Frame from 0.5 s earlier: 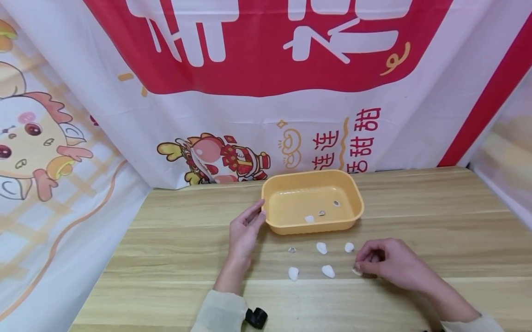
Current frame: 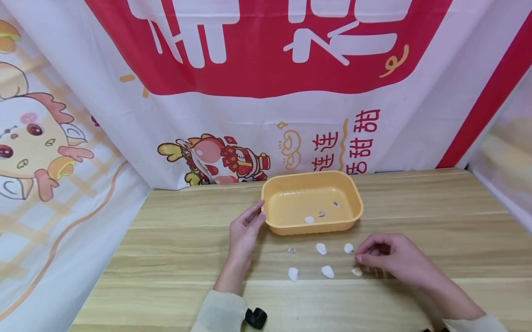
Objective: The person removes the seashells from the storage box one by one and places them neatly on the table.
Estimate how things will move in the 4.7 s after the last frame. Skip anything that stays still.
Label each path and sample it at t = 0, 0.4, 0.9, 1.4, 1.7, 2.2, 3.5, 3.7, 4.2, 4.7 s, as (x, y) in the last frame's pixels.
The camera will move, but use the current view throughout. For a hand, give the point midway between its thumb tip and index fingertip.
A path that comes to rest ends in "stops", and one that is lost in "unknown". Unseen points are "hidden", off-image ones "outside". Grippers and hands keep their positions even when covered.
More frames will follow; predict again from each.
white seashell: (309, 219) (309, 219) (309, 219) (309, 219) (307, 220) (307, 219) (305, 217) (303, 215) (301, 207) (302, 202)
right hand: (352, 255) (340, 237) (319, 213) (305, 211) (302, 215) (302, 218) (301, 217) (299, 216) (298, 207) (298, 202)

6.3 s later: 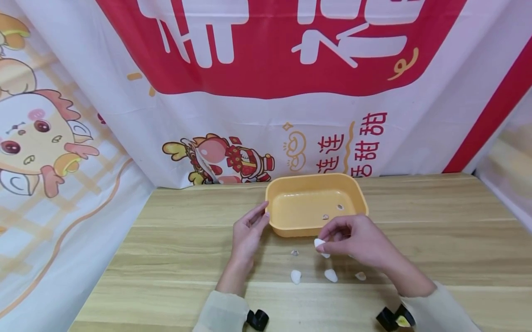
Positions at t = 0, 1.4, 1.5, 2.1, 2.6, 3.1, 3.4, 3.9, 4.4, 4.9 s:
white seashell: (320, 243) (298, 300) (297, 302) (297, 304) stops
right hand: (314, 243) (293, 301) (292, 304) (292, 306) (292, 306) (292, 305) (295, 297) (317, 257) (339, 235) (329, 213)

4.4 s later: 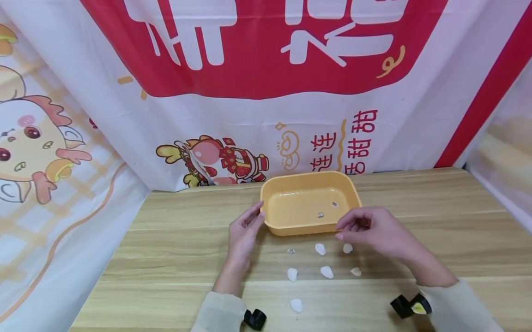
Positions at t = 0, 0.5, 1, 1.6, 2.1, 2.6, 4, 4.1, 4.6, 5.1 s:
small gray-brown seashell: (320, 214) (320, 214) (320, 214) (319, 215) (318, 215) (317, 215) (312, 200) (311, 200) (313, 197) (323, 218)
right hand: (333, 233) (323, 211) (314, 209) (313, 216) (312, 216) (313, 216) (307, 198) (307, 198) (308, 196) (318, 217)

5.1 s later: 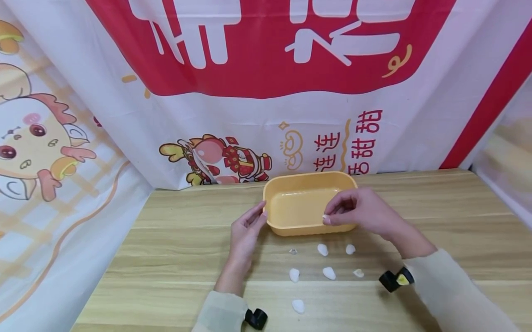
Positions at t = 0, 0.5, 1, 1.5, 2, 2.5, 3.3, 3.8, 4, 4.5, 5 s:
small gray-brown seashell: (326, 219) (328, 248) (333, 287) (334, 297) stops
right hand: (321, 218) (323, 249) (327, 288) (329, 300) (326, 301) (326, 301) (336, 277) (358, 254) (360, 250) (346, 218) (326, 197)

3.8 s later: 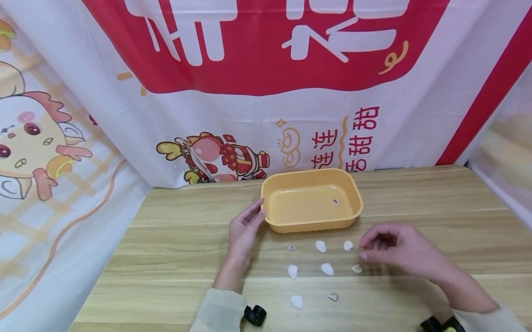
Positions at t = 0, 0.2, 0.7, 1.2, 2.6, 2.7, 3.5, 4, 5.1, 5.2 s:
tiny brownish seashell: (335, 201) (335, 201) (335, 201) (335, 201) hidden hidden (315, 209) (312, 210) stops
right hand: (356, 251) (357, 247) (344, 215) (324, 195) (325, 197) (325, 198) (309, 206) stops

